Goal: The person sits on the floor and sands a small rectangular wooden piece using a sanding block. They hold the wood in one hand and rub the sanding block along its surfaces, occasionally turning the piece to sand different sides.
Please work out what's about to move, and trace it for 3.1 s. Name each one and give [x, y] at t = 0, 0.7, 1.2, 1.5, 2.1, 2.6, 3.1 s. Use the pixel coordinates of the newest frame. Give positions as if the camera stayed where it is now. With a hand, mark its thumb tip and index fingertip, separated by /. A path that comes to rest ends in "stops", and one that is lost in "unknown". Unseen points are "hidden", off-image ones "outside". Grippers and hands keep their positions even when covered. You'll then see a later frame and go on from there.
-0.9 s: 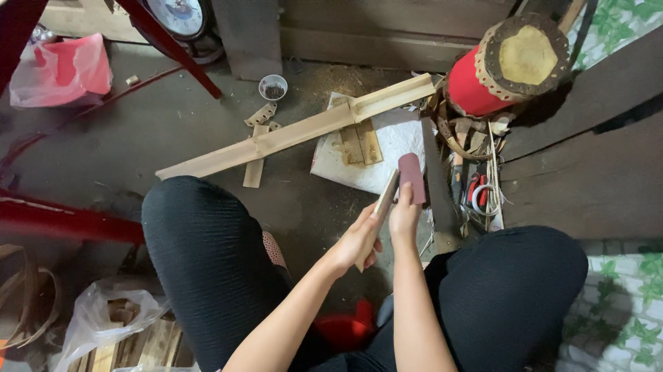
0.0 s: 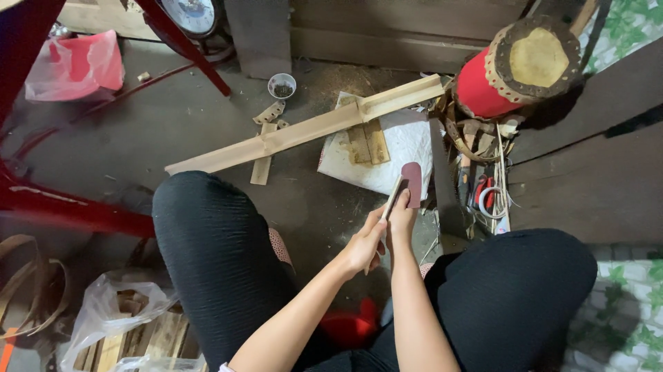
maroon sandpaper block: [411, 184] [412, 186] [396, 186] [398, 187] [436, 184] [424, 181] [416, 180]
left hand: [384, 219]/[389, 211] [384, 222]/[389, 214] [375, 214]/[381, 207] [375, 214]/[382, 207] [372, 200]/[394, 222] [377, 206]/[395, 211] [385, 212]/[396, 206]
right hand: [406, 191]/[411, 189] [404, 193]/[406, 193] [393, 194]/[393, 198] [395, 195]/[397, 199] [439, 191]/[431, 196] [417, 188]/[418, 190] [409, 187]/[412, 191]

